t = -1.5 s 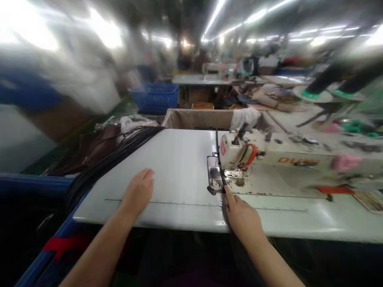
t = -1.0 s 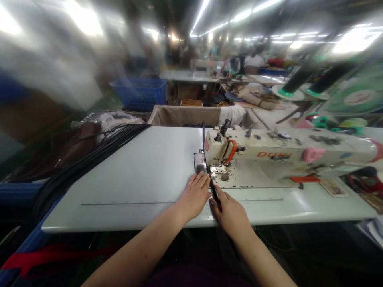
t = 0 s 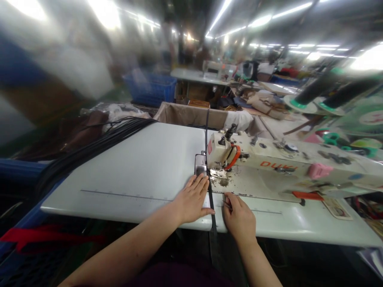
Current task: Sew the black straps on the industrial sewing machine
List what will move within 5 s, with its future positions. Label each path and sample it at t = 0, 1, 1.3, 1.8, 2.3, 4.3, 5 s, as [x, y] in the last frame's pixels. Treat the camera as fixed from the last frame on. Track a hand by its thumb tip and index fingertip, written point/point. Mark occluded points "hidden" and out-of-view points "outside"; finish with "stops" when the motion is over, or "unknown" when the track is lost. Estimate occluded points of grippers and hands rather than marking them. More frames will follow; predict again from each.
black strap: [209, 183] [204, 137] [201, 135] [202, 133] [201, 133] hidden [175, 165]
small thread snips: [227, 205] [226, 203] [225, 204] [225, 204] [226, 204] [228, 206] outside
left hand: [215, 212]/[209, 181] [208, 183]/[208, 178] [205, 175]/[208, 165] [203, 169]/[209, 164] [207, 166]/[211, 161] unknown
right hand: [229, 203]/[225, 194] [229, 203]/[224, 194] [229, 204]/[224, 196] [229, 205]/[224, 195] [229, 204]/[224, 195] [229, 206]/[224, 196] outside

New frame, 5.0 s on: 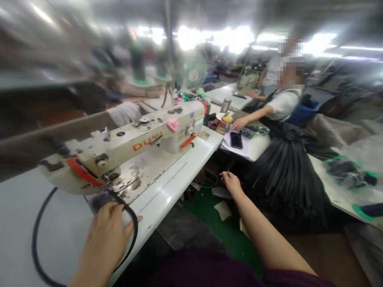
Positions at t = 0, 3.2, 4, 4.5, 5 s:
black strap: [35, 239] hidden [148, 209] [79, 170] [67, 165]
black strap: [214, 183] [218, 185] [212, 154] [198, 157] [180, 183]
small thread snips: [228, 174] [231, 177] [210, 170] [201, 177] [186, 195]
right hand: [222, 170]/[220, 175] [221, 173]/[220, 176] [198, 172]/[201, 169] [188, 181]/[192, 176] [175, 201]/[178, 198]

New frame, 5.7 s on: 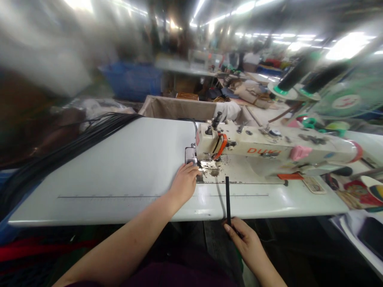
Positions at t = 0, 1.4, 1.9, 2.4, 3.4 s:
black strap: [195, 125] [195, 128] [195, 130] [182, 130] [142, 153]
black strap: [229, 217] [203, 194] [203, 193] [206, 192] [201, 180]
small thread snips: [237, 233] [210, 202] [209, 199] [213, 200] [175, 177]
left hand: [193, 176]/[202, 175] [197, 151]/[200, 145] [197, 150]/[200, 145] [187, 145]/[187, 148] [159, 177]/[157, 176]
right hand: [226, 224]/[224, 232] [205, 200]/[202, 189] [205, 198]/[202, 187] [206, 195]/[204, 187] [174, 170]/[171, 181]

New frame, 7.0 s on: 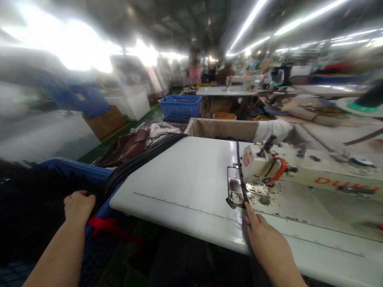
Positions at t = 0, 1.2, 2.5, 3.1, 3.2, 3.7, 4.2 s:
black strap: [245, 194] [246, 197] hidden [230, 152] [230, 152] [228, 155] [231, 167]
small thread snips: [247, 221] [248, 227] [249, 239] [249, 240] [249, 241] [248, 239] [267, 241]
left hand: [95, 192]/[91, 193] [243, 201]/[246, 199] [240, 183]/[243, 175] [235, 184]/[235, 183] [235, 184]/[235, 182] [233, 188]/[234, 188] [245, 205]/[243, 202]
right hand: [251, 220]/[246, 203] [253, 227]/[248, 211] [255, 234]/[248, 224] [254, 233]/[248, 223] [254, 233]/[248, 223] [253, 233]/[248, 223] [263, 231]/[255, 223]

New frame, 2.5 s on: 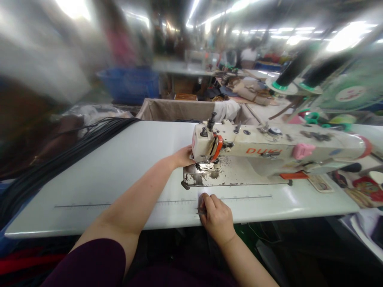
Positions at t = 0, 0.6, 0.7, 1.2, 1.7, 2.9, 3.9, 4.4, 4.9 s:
black strap: hidden [184, 133] [184, 133] [182, 137] [184, 149] [196, 207] [192, 200] [194, 202] [196, 202]
black strap: hidden hidden hidden hidden hidden hidden outside [266, 270] [292, 263]
small thread snips: [202, 210] [201, 211] [201, 212] [201, 210] [214, 207] outside outside [296, 278] [323, 281]
left hand: [197, 162]/[200, 153] [192, 164]/[192, 162] [192, 163]/[192, 162] [190, 168]/[191, 167] [200, 181]/[199, 178] [204, 198]/[198, 182] [197, 190]/[196, 182] [193, 196]/[198, 189] [196, 194]/[200, 190]
right hand: [207, 204]/[201, 198] [205, 204]/[201, 196] [205, 204]/[201, 196] [205, 204]/[201, 196] [212, 200]/[206, 195] outside outside [289, 261]/[286, 267] [309, 259]/[303, 264]

